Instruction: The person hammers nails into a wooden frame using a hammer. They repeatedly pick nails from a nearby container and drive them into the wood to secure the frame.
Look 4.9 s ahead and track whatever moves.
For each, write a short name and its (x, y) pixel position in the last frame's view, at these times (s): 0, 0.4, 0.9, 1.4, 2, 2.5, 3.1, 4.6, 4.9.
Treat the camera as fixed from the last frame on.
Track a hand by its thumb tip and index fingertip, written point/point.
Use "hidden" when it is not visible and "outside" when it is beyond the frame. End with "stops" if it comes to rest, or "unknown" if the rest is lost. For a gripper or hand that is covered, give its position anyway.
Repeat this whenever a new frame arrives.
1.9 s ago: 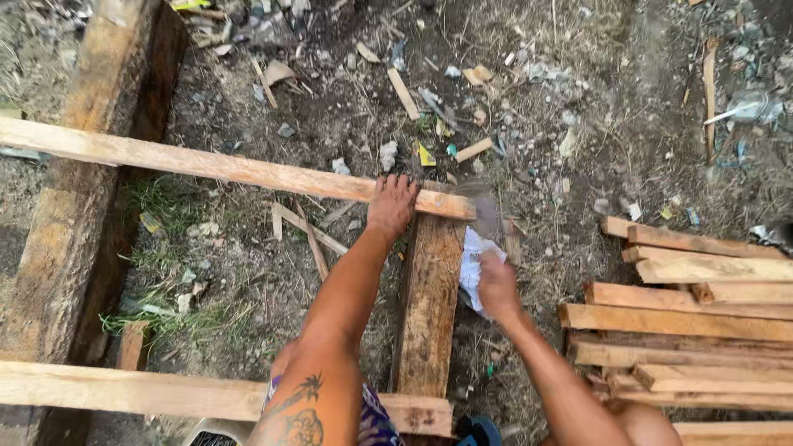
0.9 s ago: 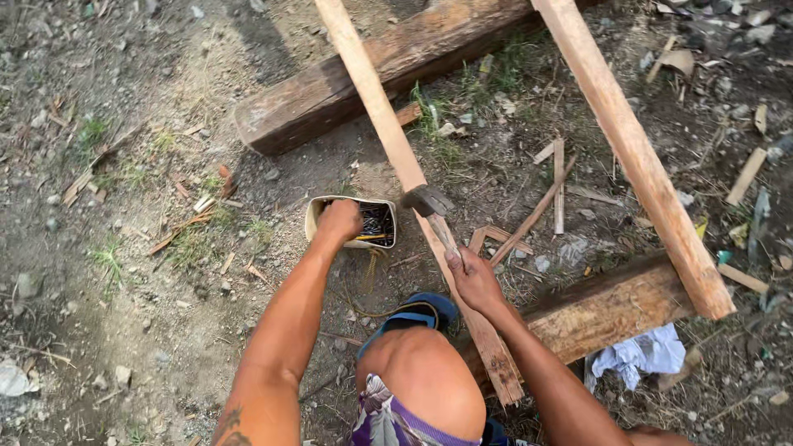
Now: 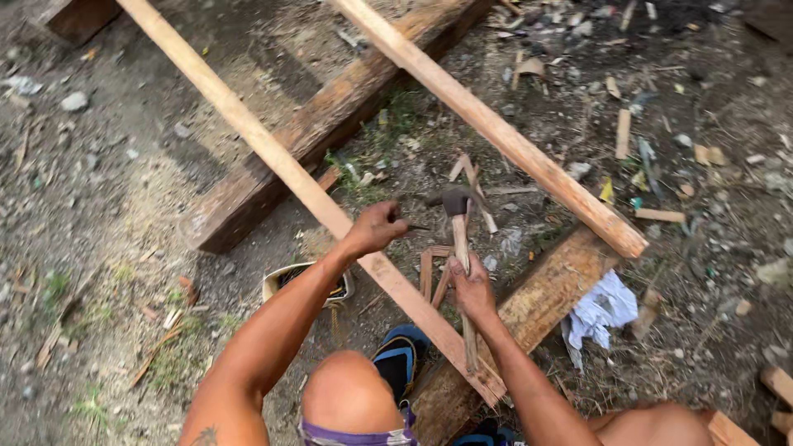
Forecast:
claw hammer with wooden handle: (461, 238) (624, 270) (643, 325) (722, 269) (673, 262) (707, 292) (654, 276) (696, 289) (682, 278)
steel nail: (418, 227) (558, 292) (617, 226) (627, 236) (619, 247) (619, 247) hidden hidden hidden
left hand: (404, 228)/(393, 226) (550, 304)/(541, 289) (612, 240)/(616, 236) (623, 239)/(631, 239) (590, 223)/(597, 223) (590, 222)/(596, 221) (594, 222)/(600, 220) (596, 219)/(604, 219) (594, 221)/(606, 220)
right hand: (455, 261)/(456, 271) (584, 278)/(588, 284) (631, 336)/(616, 342) (704, 291)/(693, 284) (681, 287)/(669, 289) (709, 288)/(695, 290) (650, 285)/(637, 290) (713, 294)/(690, 297) (661, 304)/(647, 303)

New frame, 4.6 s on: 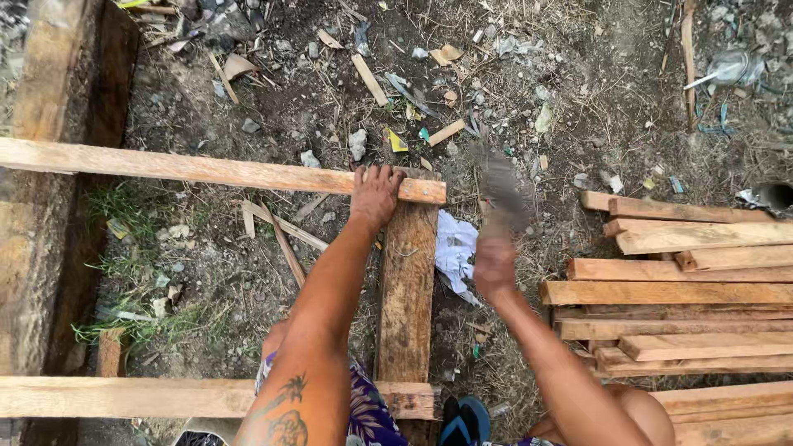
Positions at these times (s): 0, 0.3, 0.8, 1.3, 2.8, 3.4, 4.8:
claw hammer with wooden handle: (498, 221) (484, 196) (472, 224) (515, 265) (555, 189) (751, 210) (677, 98)
left hand: (387, 184)/(394, 174) (387, 189)/(396, 176) (423, 244)/(431, 240) (442, 296)/(439, 293) (419, 177)/(428, 176) (376, 179)/(379, 162) (372, 171)/(376, 159)
right hand: (511, 220)/(498, 227) (484, 234)/(475, 236) (485, 243)/(484, 260) (515, 290)/(512, 311) (514, 217)/(508, 210) (572, 208)/(578, 187) (606, 183)/(589, 182)

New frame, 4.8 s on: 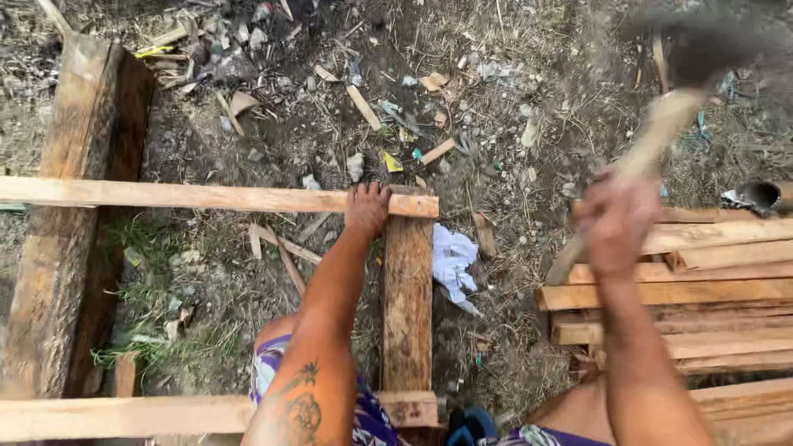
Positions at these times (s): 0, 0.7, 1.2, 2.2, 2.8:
claw hammer with wooden handle: (659, 130) (749, 210) (497, 212) (570, 360) (570, 360)
left hand: (381, 209)/(384, 198) (383, 213)/(385, 201) (381, 212)/(385, 204) outside outside
right hand: (604, 209)/(589, 208) (593, 208)/(574, 194) (477, 244)/(472, 245) outside outside

